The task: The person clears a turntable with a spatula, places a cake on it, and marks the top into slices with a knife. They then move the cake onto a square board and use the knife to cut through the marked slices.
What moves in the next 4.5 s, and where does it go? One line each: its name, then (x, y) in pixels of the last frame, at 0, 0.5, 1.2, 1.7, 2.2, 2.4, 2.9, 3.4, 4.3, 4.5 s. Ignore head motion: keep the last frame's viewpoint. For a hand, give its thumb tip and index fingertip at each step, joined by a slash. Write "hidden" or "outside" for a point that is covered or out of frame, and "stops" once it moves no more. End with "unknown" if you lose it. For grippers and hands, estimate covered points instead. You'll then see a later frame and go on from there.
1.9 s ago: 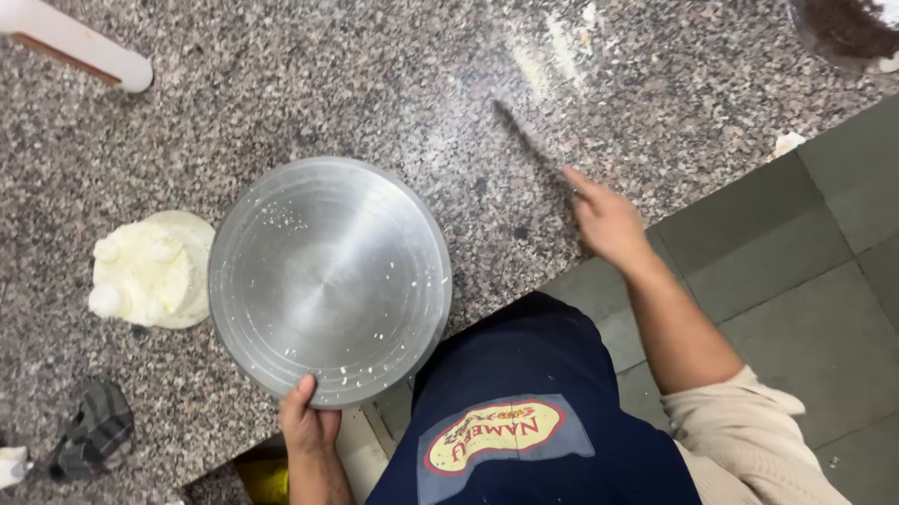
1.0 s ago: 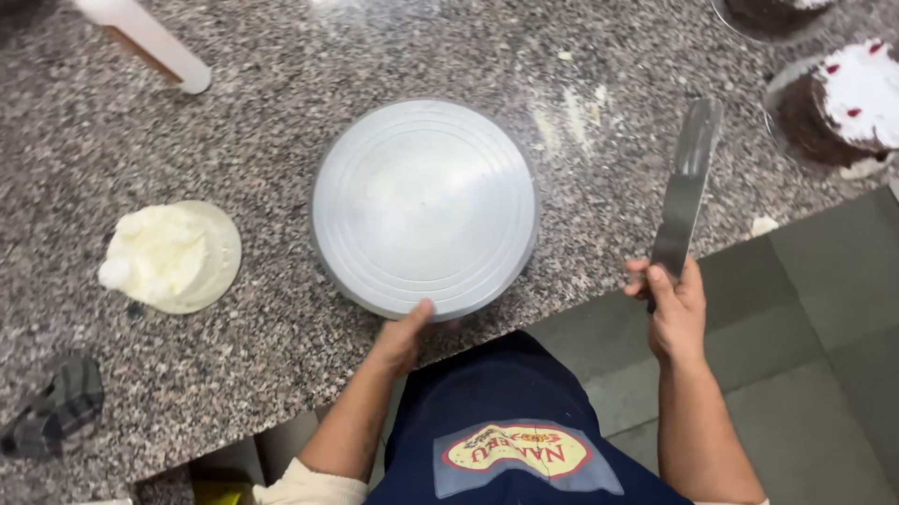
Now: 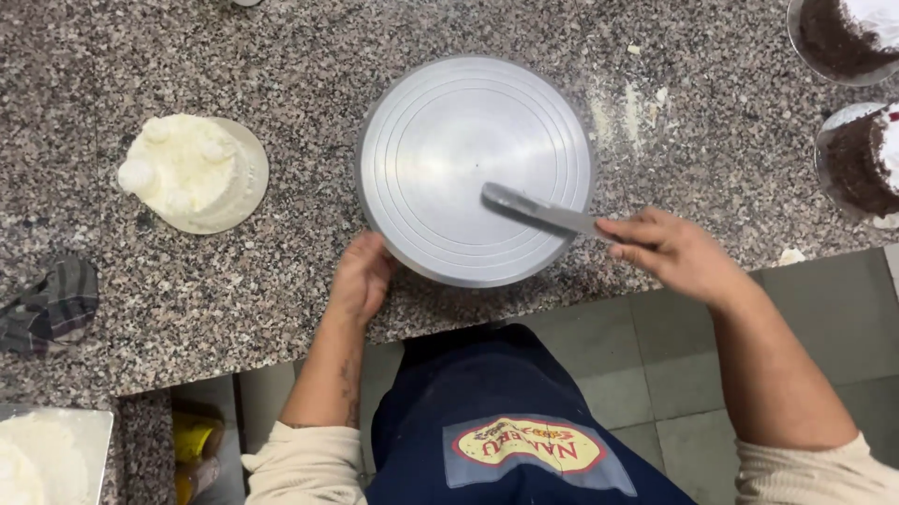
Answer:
round metal cake turntable: (476, 170) (466, 174) (458, 175) (469, 165) (474, 164) (465, 165) (468, 171) (433, 176) (409, 197) (409, 197)
long metal icing spatula: (548, 215) (537, 148) (566, 87) (619, 111) (533, 222) (528, 178) (527, 133) (656, 10) outside (586, 178)
left hand: (397, 243)/(404, 236) (414, 256)/(415, 239) (378, 249)/(374, 223) (443, 269)/(451, 252) (430, 264)/(437, 246) (403, 245)/(409, 223) (399, 257)/(404, 227) (421, 278)/(436, 275) (400, 469)/(379, 465) outside/(359, 493)
right hand: (614, 257)/(599, 226) (603, 187)/(592, 163) (598, 119)/(591, 99) (648, 163)/(637, 156) (603, 250)/(588, 225) (594, 207)/(584, 188) (586, 160)/(578, 141) (680, 83)/(676, 63) (667, 4)/outside (582, 125)/(552, 140)

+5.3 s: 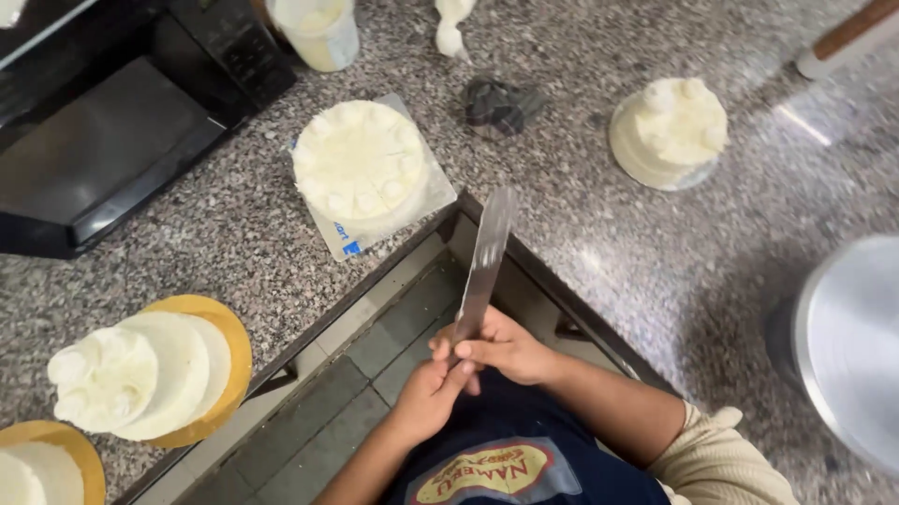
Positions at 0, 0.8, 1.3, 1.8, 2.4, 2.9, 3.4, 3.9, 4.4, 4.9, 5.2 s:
long metal icing spatula: (483, 269) (431, 242) (449, 250) (531, 260) (569, 362) (567, 339) (520, 297) (493, 286) (520, 293) (585, 308) (600, 304)
dark grey checked cloth: (501, 105) (530, 159) (496, 111) (583, 273) (625, 331) (689, 268) (703, 296) (587, 140) (587, 251) (621, 250) (589, 336)
left hand: (471, 362)/(481, 366) (449, 303)/(453, 309) (459, 310)/(463, 318) (504, 315)/(498, 355) (527, 392)/(498, 423) (524, 402)/(509, 442) (503, 380)/(497, 421) (506, 386)/(510, 422) (521, 386)/(524, 413) (571, 401)/(556, 397) (545, 378)/(536, 357)
right hand: (463, 350)/(446, 338) (529, 159)/(530, 138) (491, 130)/(482, 113) (603, 310)/(581, 266) (622, 336)/(618, 312) (681, 272)/(702, 259) (692, 305)/(727, 284) (582, 152)/(598, 125) (593, 264)/(578, 253) (625, 262)/(616, 239) (579, 349)/(558, 330)

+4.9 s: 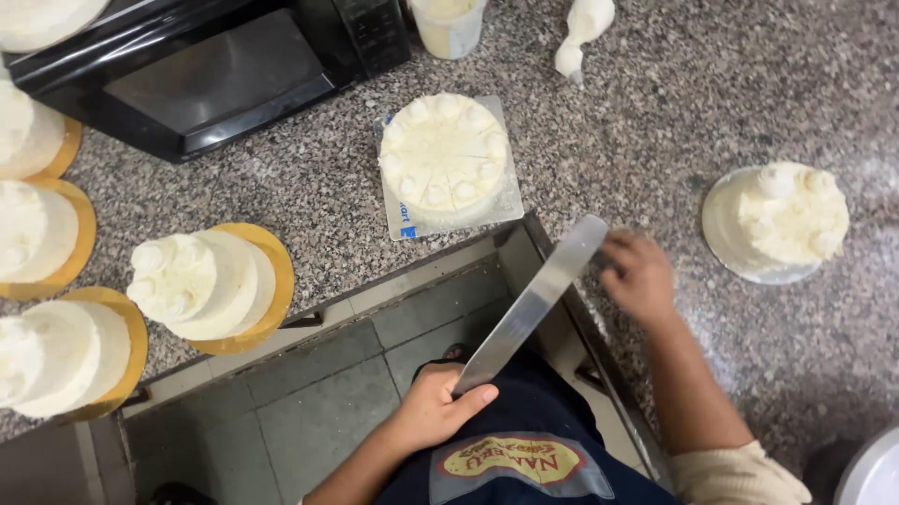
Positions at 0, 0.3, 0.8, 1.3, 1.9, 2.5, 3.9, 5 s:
long metal icing spatula: (531, 306) (554, 306) (613, 286) (588, 262) (576, 277) (542, 282) (568, 299) (502, 422)
dark grey checked cloth: (607, 258) (542, 339) (566, 341) (540, 317) (526, 327) (502, 333) (492, 317) (448, 455)
sliced white cake on square board: (445, 159) (445, 159) (445, 159) (380, 199) (445, 171) (457, 157) (490, 132) (490, 132)
left hand: (491, 394)/(485, 389) (476, 367)/(472, 346) (355, 288)/(368, 289) (291, 243)/(291, 234) (357, 207)/(360, 200) (374, 200)/(379, 196) (404, 114)/(394, 82) (350, 417)/(352, 422)
right hand: (608, 271)/(602, 245) (528, 349)/(510, 325) (560, 296)/(538, 280) (537, 280)/(517, 263) (527, 292)/(509, 276) (500, 300)/(484, 285) (499, 303)/(491, 287) (451, 435)/(440, 409)

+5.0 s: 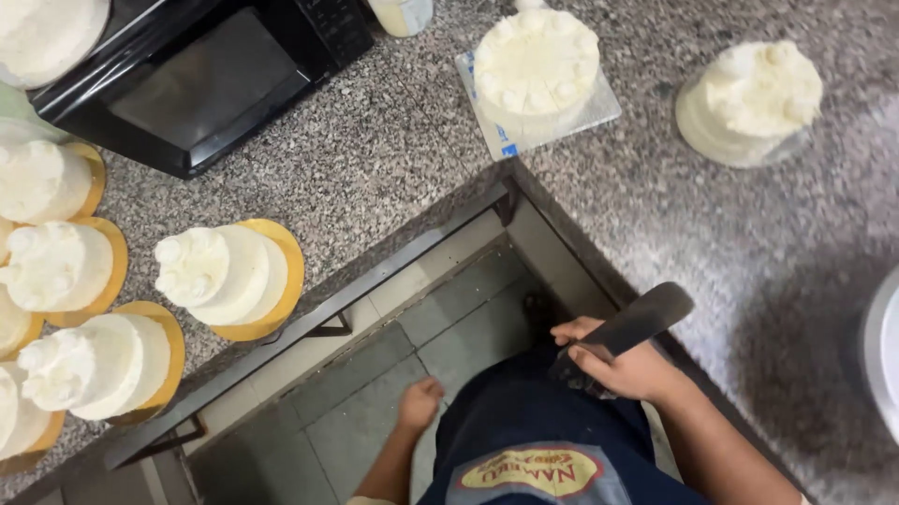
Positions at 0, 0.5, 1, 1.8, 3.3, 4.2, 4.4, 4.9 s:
long metal icing spatula: (625, 328) (578, 425) (555, 256) (405, 126) (415, 158) (504, 282) (466, 296) (446, 302)
dark grey checked cloth: (576, 372) (533, 454) (633, 365) (685, 313) (686, 327) (513, 298) (485, 237) (430, 184)
left hand: (441, 384)/(444, 390) (508, 451)/(518, 447) (512, 321)/(512, 326) (406, 183)/(387, 154) (404, 197)/(390, 167) (496, 325)/(500, 327) (460, 357)/(462, 368) (453, 375)/(459, 375)
right hand: (575, 351)/(556, 332) (506, 445)/(493, 424) (594, 370)/(598, 330) (691, 284)/(689, 276) (688, 303)/(689, 295) (510, 274)/(484, 270) (484, 215)/(460, 211) (439, 191)/(414, 174)

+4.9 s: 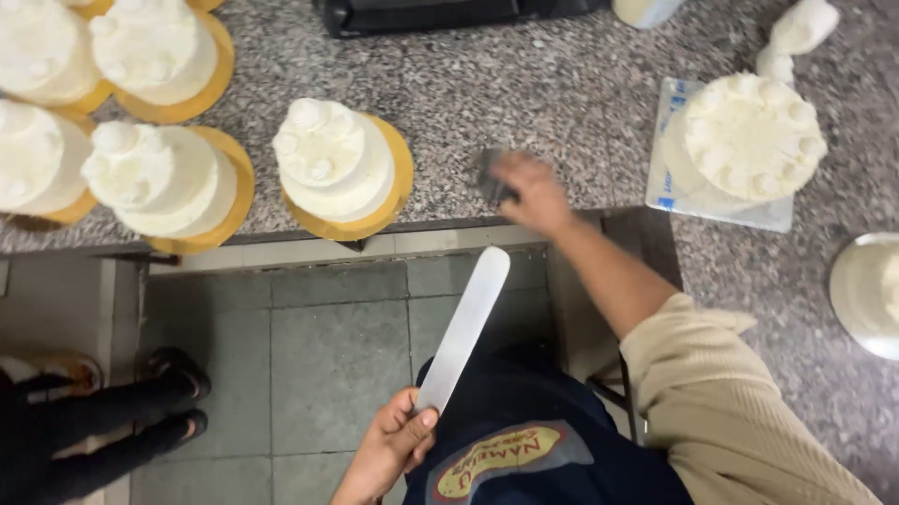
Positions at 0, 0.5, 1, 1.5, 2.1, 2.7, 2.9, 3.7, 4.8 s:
long metal icing spatula: (462, 331) (471, 325) (465, 362) (586, 493) outside (630, 490) (638, 486) outside outside
dark grey checked cloth: (496, 177) (573, 146) (522, 136) stops
small white cake on round silver board: (870, 295) (870, 295) (870, 295) (870, 295) (870, 295) (870, 295) (862, 296) outside outside
left hand: (433, 411)/(437, 411) (422, 396)/(425, 398) (387, 403)/(395, 402) (484, 502)/(505, 500) (500, 439)/(503, 414) (716, 305)/(722, 266) (727, 277)/(723, 269) (768, 275)/(799, 253) outside
right hand: (509, 203)/(496, 172) (561, 208)/(585, 145) (429, 454)/(416, 424) outside/(515, 478) outside outside outside/(621, 504) outside outside

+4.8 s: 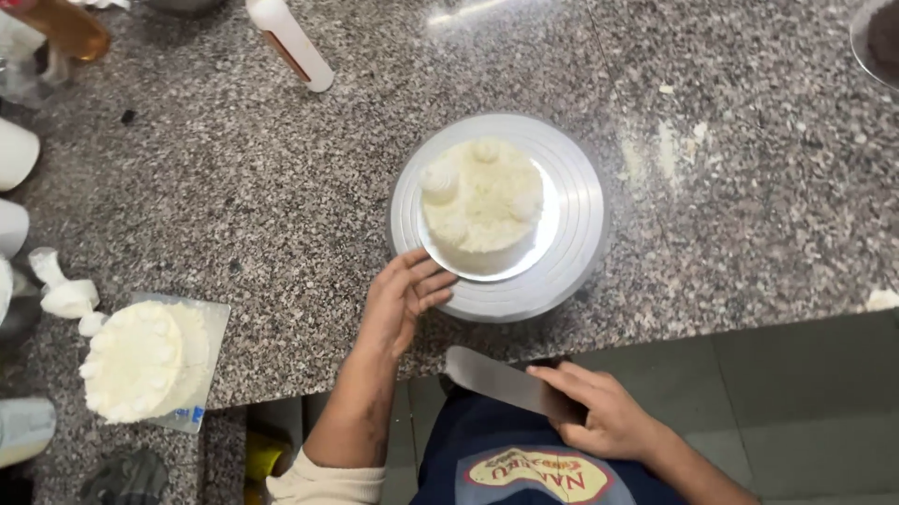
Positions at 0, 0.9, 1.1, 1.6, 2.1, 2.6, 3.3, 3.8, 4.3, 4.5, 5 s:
long metal icing spatula: (513, 386) (719, 284) (684, 315) (636, 334) (628, 277) (561, 248) (563, 267) (548, 254) (552, 261) (550, 257) (568, 267)
left hand: (416, 270)/(430, 251) (449, 326)/(463, 306) (382, 268)/(400, 262) (410, 253)/(414, 243) (409, 228)/(410, 225) (408, 282)/(430, 296) (368, 286)/(399, 286) (370, 281)/(393, 273) (377, 290)/(398, 281) (371, 289)/(393, 277) (359, 291)/(384, 274)
right hand: (561, 422)/(530, 367) (695, 363)/(672, 312) (651, 385)/(625, 332) (600, 414)/(582, 350) (604, 363)/(632, 314) (562, 322)/(570, 277) (555, 316)/(562, 270) (556, 321)/(561, 278) (553, 317)/(558, 271) (554, 315)/(558, 270) (561, 315)/(565, 270)

